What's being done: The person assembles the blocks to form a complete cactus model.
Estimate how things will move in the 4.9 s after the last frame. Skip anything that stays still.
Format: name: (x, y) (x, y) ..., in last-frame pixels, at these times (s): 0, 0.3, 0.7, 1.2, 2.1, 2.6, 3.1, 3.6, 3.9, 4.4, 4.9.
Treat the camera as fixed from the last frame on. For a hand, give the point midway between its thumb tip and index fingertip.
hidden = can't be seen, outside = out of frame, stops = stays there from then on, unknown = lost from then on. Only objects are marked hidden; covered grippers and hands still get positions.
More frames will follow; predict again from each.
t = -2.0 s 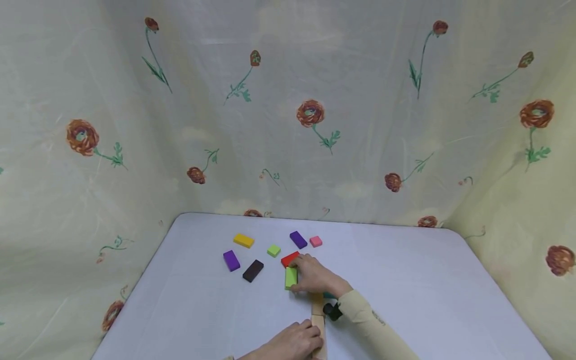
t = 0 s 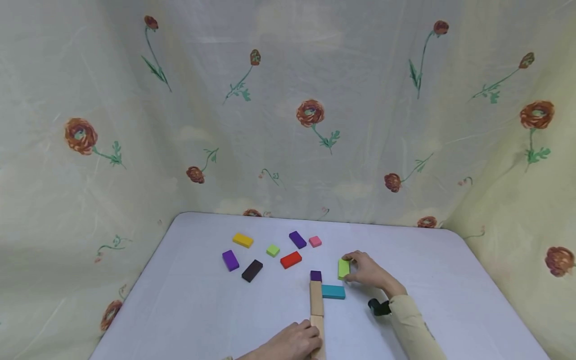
right hand: (345, 263) (345, 263) (344, 265) (344, 268) (343, 268) (338, 254) (316, 250) (300, 254) (295, 256) (294, 255) (300, 255)

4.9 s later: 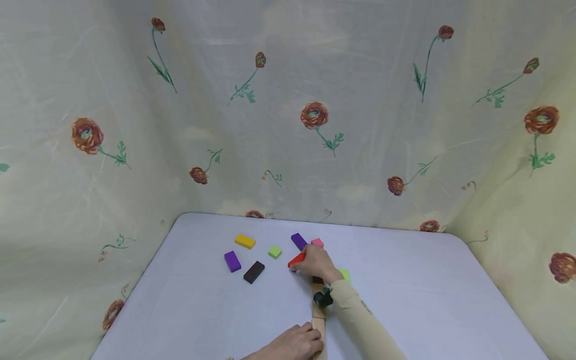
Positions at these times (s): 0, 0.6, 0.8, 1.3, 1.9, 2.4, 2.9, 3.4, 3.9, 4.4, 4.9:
red rectangular block: (298, 259) (320, 254) (326, 253) (337, 256) (342, 258) stops
right hand: (302, 257) (322, 251) (328, 250) (337, 251) (343, 253) stops

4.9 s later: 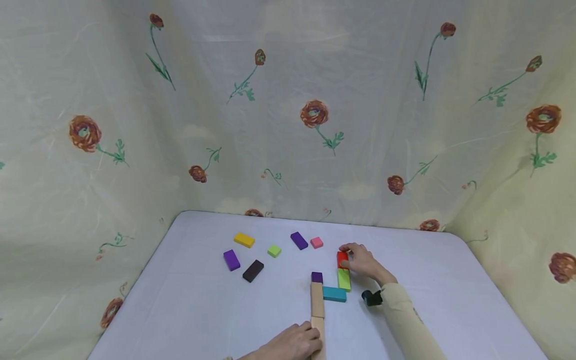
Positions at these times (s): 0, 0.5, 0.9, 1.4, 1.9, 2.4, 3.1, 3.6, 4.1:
left hand: (326, 350) (326, 350) (326, 351) (327, 350) (327, 349) (329, 340) (317, 250) (308, 232) (305, 233)
right hand: (343, 251) (338, 247) (341, 246) (349, 253) (346, 260) stops

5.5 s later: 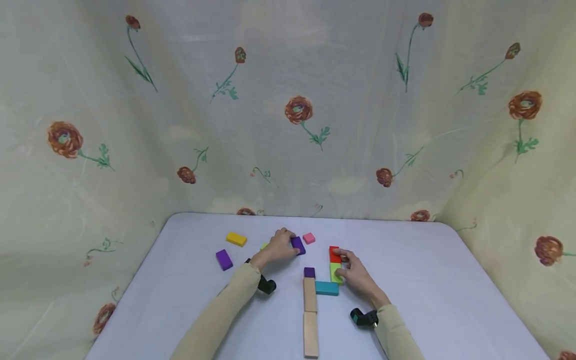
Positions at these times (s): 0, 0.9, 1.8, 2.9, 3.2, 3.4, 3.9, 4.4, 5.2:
dark purple rectangular block: (298, 245) (307, 255) stops
left hand: (303, 239) (311, 248) (312, 252) (299, 242) (268, 236) (251, 236) (234, 249) stops

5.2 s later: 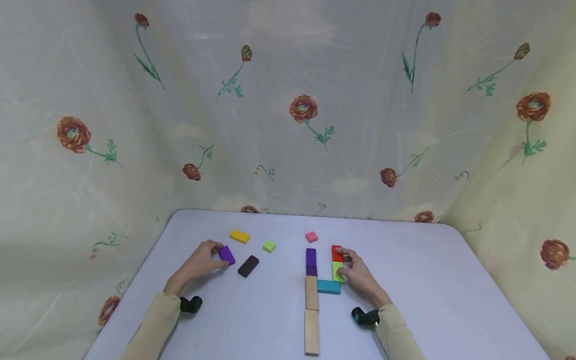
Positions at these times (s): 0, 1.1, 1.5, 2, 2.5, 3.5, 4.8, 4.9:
bright purple rectangular block: (226, 256) (281, 231) (296, 235) (300, 241) (300, 240) (310, 239) stops
left hand: (236, 250) (287, 227) (302, 232) (305, 236) (304, 235) (314, 233) stops

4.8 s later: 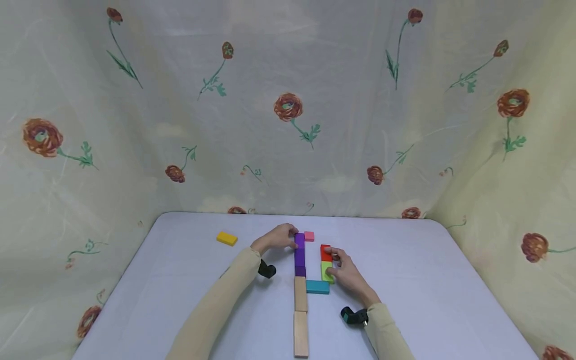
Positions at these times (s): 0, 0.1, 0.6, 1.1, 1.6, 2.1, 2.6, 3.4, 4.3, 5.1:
small pink square block: (310, 236) (310, 236) (310, 236) (310, 236) (310, 237) (310, 235) (308, 229) (297, 228) stops
left hand: (304, 235) (303, 236) (304, 235) (308, 225) (314, 230) (315, 231) (313, 225) (302, 224) stops

